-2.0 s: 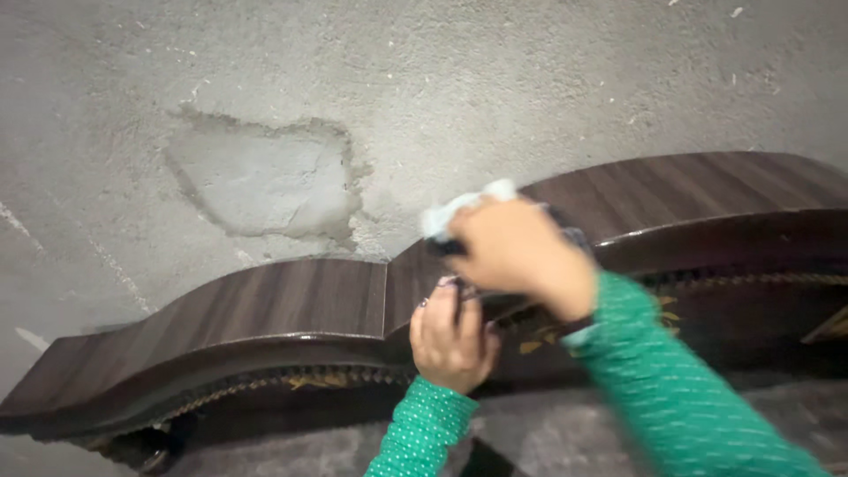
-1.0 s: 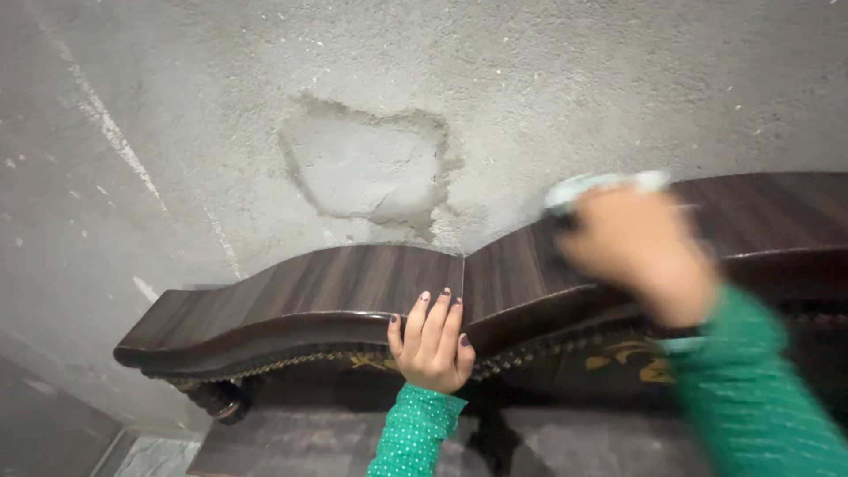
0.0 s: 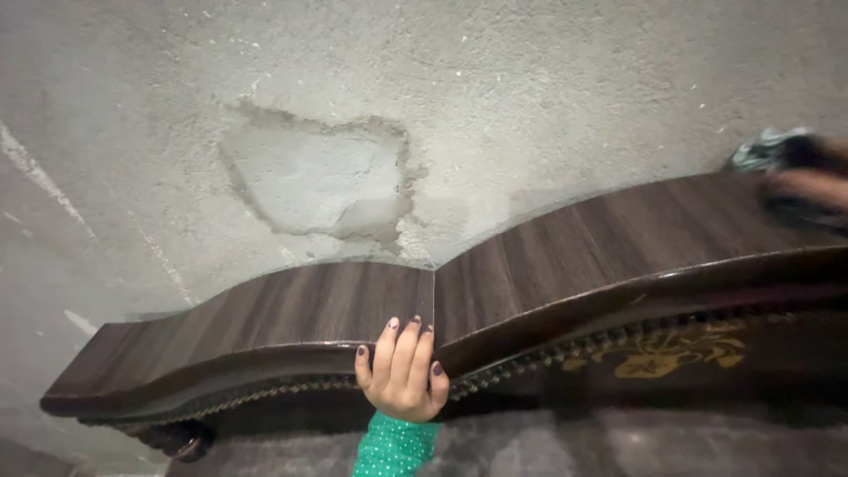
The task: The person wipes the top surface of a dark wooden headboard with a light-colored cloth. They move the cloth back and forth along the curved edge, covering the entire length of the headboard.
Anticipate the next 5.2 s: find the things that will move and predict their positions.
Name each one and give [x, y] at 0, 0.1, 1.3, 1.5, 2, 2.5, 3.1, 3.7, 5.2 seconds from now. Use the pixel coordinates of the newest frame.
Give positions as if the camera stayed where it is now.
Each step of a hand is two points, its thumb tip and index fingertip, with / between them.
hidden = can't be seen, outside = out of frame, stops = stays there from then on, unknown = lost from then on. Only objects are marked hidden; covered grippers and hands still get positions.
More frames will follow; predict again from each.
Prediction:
pale blue and black cloth: [790, 172] [746, 184] [846, 182] [698, 207] [503, 322] outside [804, 244] outside outside
left hand: [433, 359]/[426, 326] [434, 359]/[427, 325] [434, 360]/[428, 327] [436, 361]/[429, 328] [441, 361]/[432, 333] [456, 355]/[447, 329] [675, 306]/[672, 265] [677, 297]/[672, 267] [675, 294]/[661, 271]
right hand: [759, 196]/[785, 168] [713, 197]/[745, 167] [836, 211]/outside [663, 227]/[683, 195] [504, 384]/[489, 328] outside [775, 278]/[817, 231] outside outside

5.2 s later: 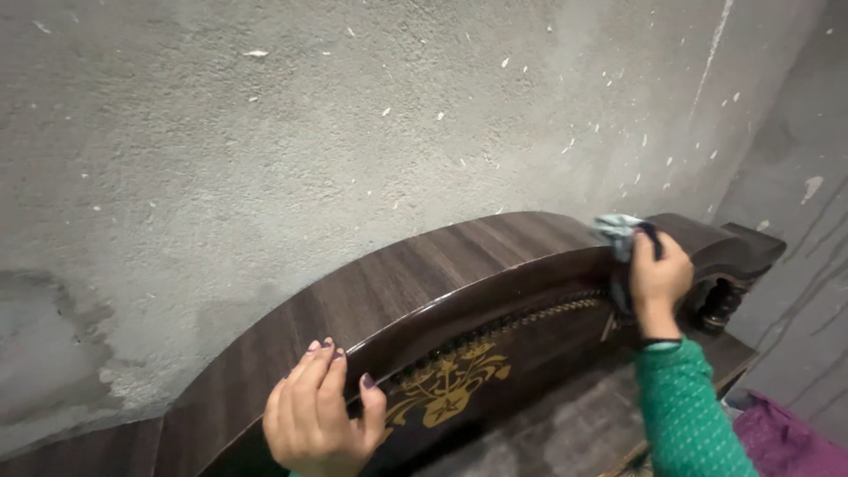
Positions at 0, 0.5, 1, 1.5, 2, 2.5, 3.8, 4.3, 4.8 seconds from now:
pale blue and black cloth: [628, 249] [374, 312] [633, 234] [397, 259] [455, 237] [583, 217] [264, 365] outside [192, 417]
left hand: [357, 371]/[337, 355] [360, 381]/[339, 354] [357, 374]/[337, 355] [356, 375]/[334, 357] [354, 383]/[333, 360] [358, 375]/[333, 354] [257, 336]/[248, 307] outside/[153, 445] [182, 374]/[183, 381]
right hand: [640, 232]/[648, 231] [371, 336]/[372, 294] [632, 205]/[621, 211] [374, 292]/[380, 258] [452, 238]/[446, 228] [580, 208]/[584, 211] [361, 271]/[366, 253] [352, 280]/[361, 255] [357, 290]/[366, 257]

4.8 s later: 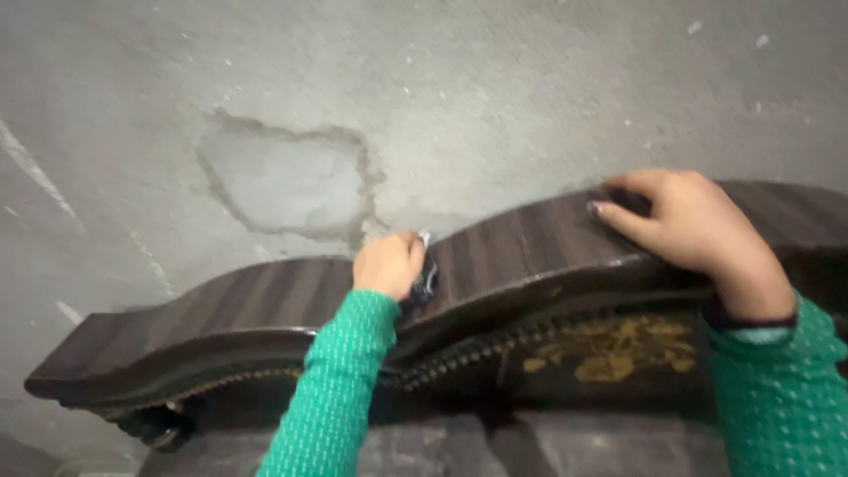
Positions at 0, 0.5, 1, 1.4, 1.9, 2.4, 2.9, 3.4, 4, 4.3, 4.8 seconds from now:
pale blue and black cloth: [417, 274] [420, 306] [509, 240] [406, 281] [398, 324] [409, 273] [401, 320] [514, 264] [435, 297] [572, 252] [392, 314]
left hand: [420, 240]/[415, 246] [453, 293]/[446, 268] [587, 232]/[569, 228] [419, 253]/[413, 246] [409, 304]/[408, 287] [415, 245]/[407, 254] [430, 287]/[424, 278] [585, 245]/[572, 230] [471, 281]/[457, 261] [677, 245]/[648, 223] [413, 312]/[399, 288]
right hand: [599, 212]/[611, 184] [600, 208]/[608, 188] [605, 205]/[610, 184] [605, 208]/[613, 188] [597, 205]/[610, 185] [604, 206]/[613, 185] [599, 203]/[612, 184] [615, 198]/[625, 184] [614, 189]/[629, 182] [626, 180]/[636, 179] [623, 184]/[634, 181]

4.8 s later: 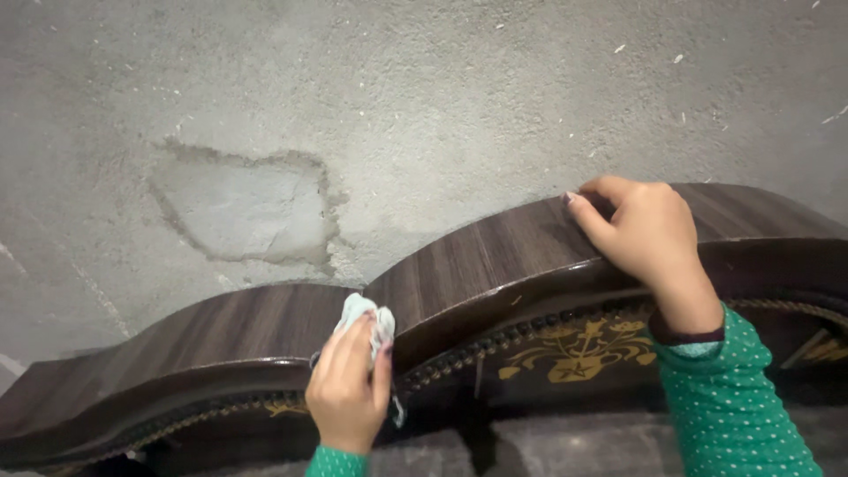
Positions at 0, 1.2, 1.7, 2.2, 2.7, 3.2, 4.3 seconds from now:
pale blue and black cloth: [363, 338] [588, 242] [749, 180] [574, 200] [738, 73] [648, 214] [669, 226]
left hand: [383, 334]/[368, 311] [491, 230]/[490, 184] [571, 267]/[548, 232] [574, 269]/[547, 235] [573, 268]/[545, 234] [574, 268]/[548, 233] [583, 262]/[559, 234]
right hand: [571, 198]/[581, 194] [513, 296]/[512, 252] [761, 190]/[762, 169] [606, 223]/[597, 191] [747, 125]/[731, 86] [619, 228]/[612, 183] [621, 253]/[653, 221]

